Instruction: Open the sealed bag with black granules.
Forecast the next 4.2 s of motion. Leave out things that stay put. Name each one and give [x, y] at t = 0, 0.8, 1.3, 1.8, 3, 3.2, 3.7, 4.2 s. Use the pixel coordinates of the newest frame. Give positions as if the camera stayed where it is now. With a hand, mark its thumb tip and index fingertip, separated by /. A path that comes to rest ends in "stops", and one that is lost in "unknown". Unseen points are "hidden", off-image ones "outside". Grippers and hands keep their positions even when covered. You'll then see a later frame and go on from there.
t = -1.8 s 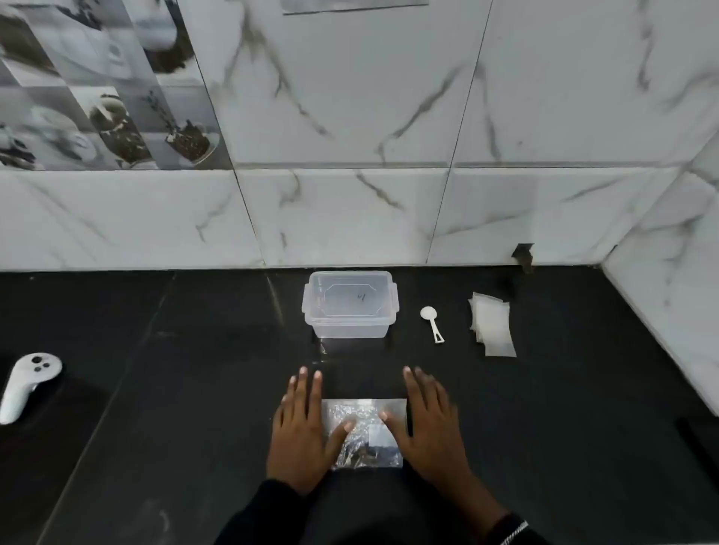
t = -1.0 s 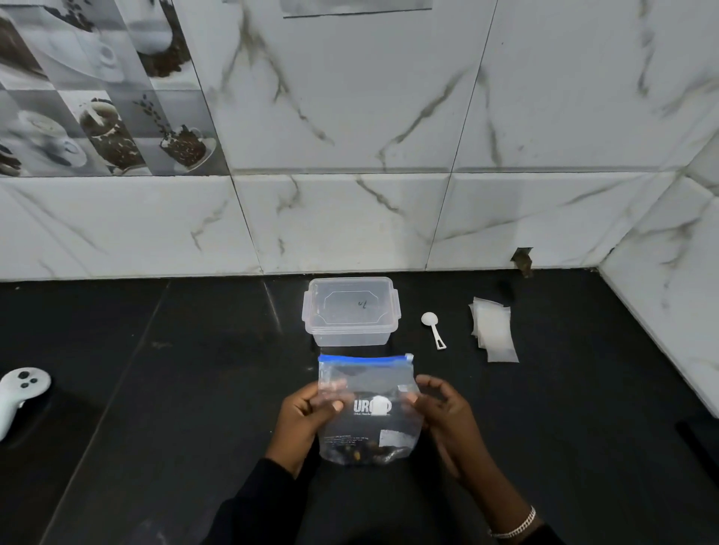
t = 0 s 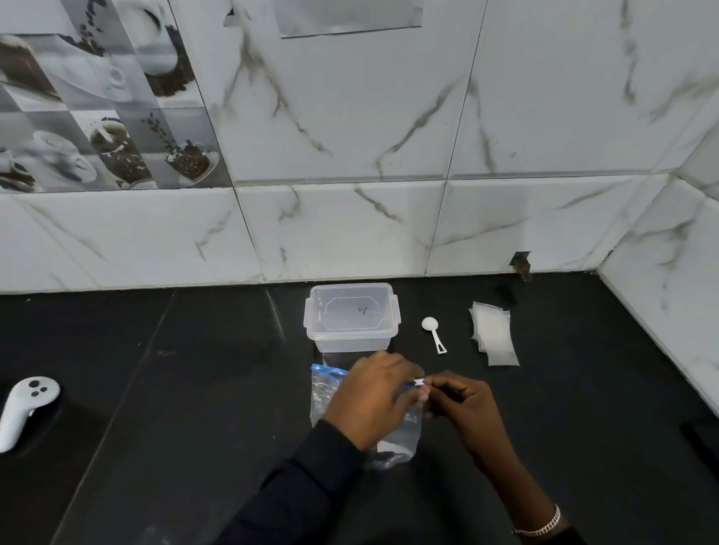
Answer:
clear zip bag with blue seal and black granules: [388, 440] [391, 410] [382, 407] [375, 414] [374, 411] [372, 413] [380, 414] [385, 434]
left hand: [424, 388]/[421, 376] [342, 381]/[344, 380] [341, 389]/[342, 396] [346, 383]/[346, 394] [340, 395]/[341, 402] [328, 406]/[341, 383] [352, 407]/[364, 403] [360, 414]/[376, 418]
right hand: [423, 389]/[418, 387] [445, 373]/[443, 375] [422, 384]/[417, 359] [401, 387]/[387, 383] [399, 389]/[386, 386] [390, 405]/[377, 398] [417, 416]/[402, 399] [408, 431]/[385, 422]

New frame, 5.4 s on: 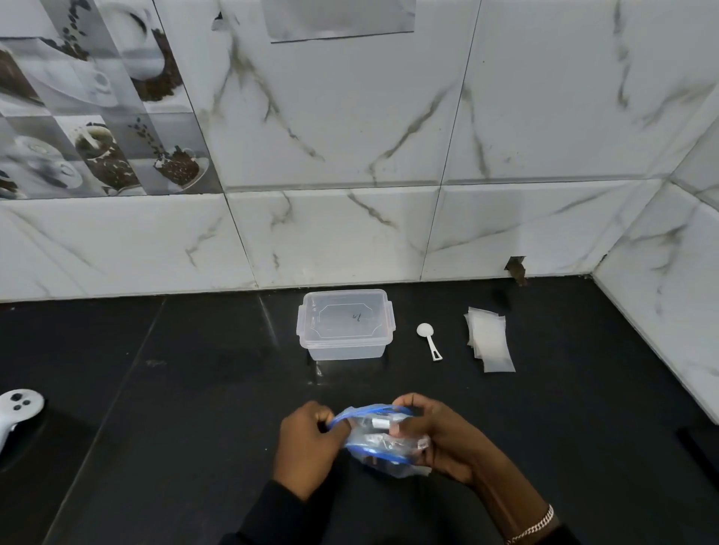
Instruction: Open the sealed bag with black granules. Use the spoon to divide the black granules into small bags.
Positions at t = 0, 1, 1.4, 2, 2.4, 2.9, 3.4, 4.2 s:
clear zip bag with blue seal and black granules: [384, 440] [375, 429] [372, 436] [378, 440] [388, 444] [386, 450] [384, 446] [393, 440]
small white plastic spoon: [429, 339] [429, 339] [429, 339] [429, 339] [429, 336] [422, 331] [430, 337] [390, 427]
left hand: [346, 425]/[330, 440] [368, 439]/[359, 428] [351, 428]/[358, 420] [360, 434]/[372, 423] [371, 430]/[370, 426] [374, 403]/[365, 408] [382, 387]/[376, 389] [429, 287]/[424, 293]
right hand: [389, 437]/[387, 415] [394, 424]/[385, 407] [395, 438]/[380, 412] [388, 443]/[380, 424] [429, 364]/[434, 366] [428, 338]/[431, 340] [438, 350]/[438, 351] [392, 418]/[395, 420]

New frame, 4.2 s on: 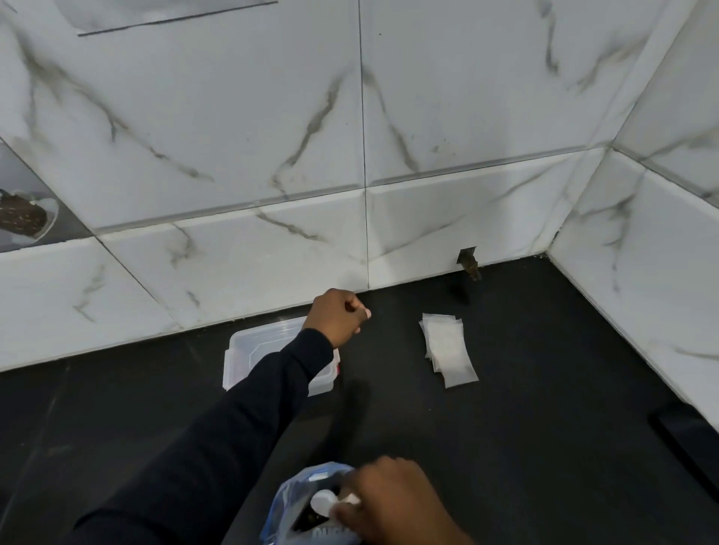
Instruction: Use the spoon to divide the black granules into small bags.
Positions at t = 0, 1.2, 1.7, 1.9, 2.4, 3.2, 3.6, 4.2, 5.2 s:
clear zip bag with blue seal and black granules: [308, 506] [308, 506] [308, 506] [308, 506] [308, 506] [301, 518] [309, 511] [315, 499] [314, 493]
small white plastic spoon: [333, 503] hidden [337, 487] [337, 487] [337, 487] [331, 494] [332, 491] [333, 487] [335, 505]
small clear plastic pouch: hidden [450, 365] [437, 371] [397, 398] [287, 489] outside outside outside outside
left hand: [366, 311]/[361, 320] [441, 353]/[431, 351] [412, 356]/[423, 363] [374, 387]/[385, 397] [258, 493]/[284, 492] outside/[309, 512] outside outside [296, 540]/[312, 535]
right hand: [328, 500]/[338, 492] [459, 358]/[466, 359] [455, 357]/[453, 344] [418, 401]/[410, 392] [302, 474]/[285, 479] [342, 482]/[340, 473] [318, 502]/[337, 488] [332, 488]/[338, 486] [344, 513]/[349, 524]

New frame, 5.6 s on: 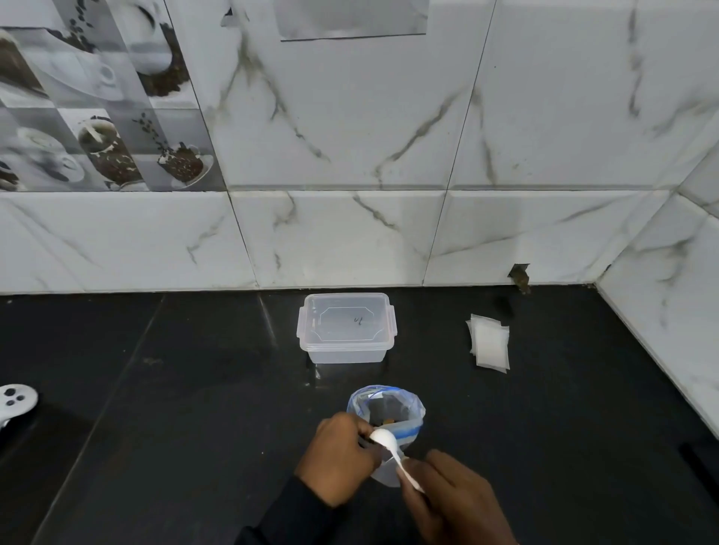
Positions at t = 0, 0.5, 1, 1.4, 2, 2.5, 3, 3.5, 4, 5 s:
clear zip bag with blue seal and black granules: [388, 414] [388, 414] [376, 418] [396, 398] [398, 396] [385, 409] stops
small white plastic spoon: [394, 453] [414, 414] [384, 416] [393, 412] [407, 407] [404, 402] [399, 424] [396, 442] [408, 400] [385, 409]
small clear plastic pouch: [385, 470] [387, 455] [397, 473] [416, 441] [402, 440] [393, 445] [389, 446] [385, 451] [391, 450] [390, 466]
left hand: [377, 448]/[383, 439] [373, 444]/[376, 434] [385, 453]/[394, 442] [405, 421]/[421, 407] [385, 427]/[395, 422] [378, 436]/[384, 435] [374, 431]/[378, 430] [384, 436]/[383, 427] [379, 446]/[387, 428] [369, 456]/[379, 451]
right hand: [403, 484]/[399, 477] [428, 429]/[425, 425] [385, 417]/[389, 407] [398, 400]/[402, 415] [414, 407]/[415, 417] [428, 395]/[422, 397] [411, 447]/[406, 439] [417, 475]/[411, 453] [416, 406]/[419, 407] [388, 466]/[396, 458]

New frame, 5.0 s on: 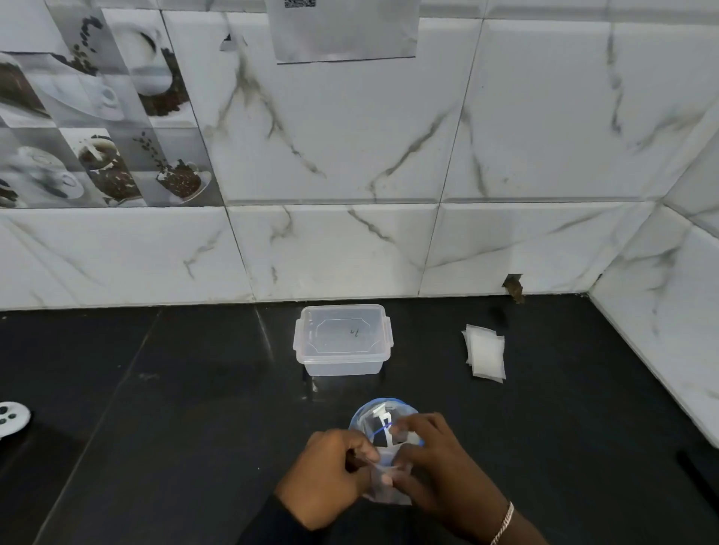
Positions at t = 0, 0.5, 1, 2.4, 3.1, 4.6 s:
clear zip bag with blue seal and black granules: [384, 427] [384, 427] [384, 427] [384, 427] [384, 427] [371, 465]
small clear plastic pouch: [388, 480] [435, 479] [570, 458] [564, 459] stops
small clear plastic pouch: hidden hidden hidden [489, 359] [459, 403] [360, 517]
left hand: [366, 470]/[377, 464] [416, 456]/[426, 446] [562, 462]/[544, 465] [475, 344]/[472, 342] [446, 400]/[447, 390] [346, 525]/[387, 500]
right hand: [385, 479]/[394, 472] [437, 464]/[438, 460] [572, 443]/[570, 444] [496, 351]/[499, 350] [477, 412]/[481, 390] [393, 453]/[386, 446]

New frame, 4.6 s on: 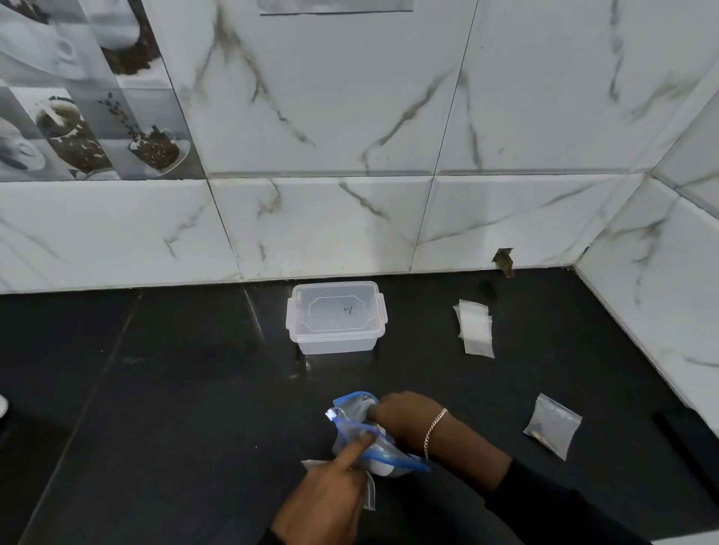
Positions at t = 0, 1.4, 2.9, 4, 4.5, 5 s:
clear zip bag with blue seal and black granules: [371, 438] [362, 445] [396, 427] [383, 418] stops
small white plastic spoon: hidden hidden [393, 405] [391, 444] [383, 463] [390, 405]
small clear plastic pouch: [362, 488] [326, 470] [377, 453] [378, 471] [372, 484] [348, 475]
left hand: [349, 496]/[388, 470] [345, 536]/[352, 496] [367, 426]/[379, 439] [373, 459]/[377, 461] [371, 470]/[377, 459] [338, 483]/[357, 468]
right hand: [391, 425]/[383, 419] [372, 438]/[372, 421] [383, 430]/[388, 431] [406, 461]/[407, 454] [402, 486]/[401, 477] [400, 401]/[405, 418]

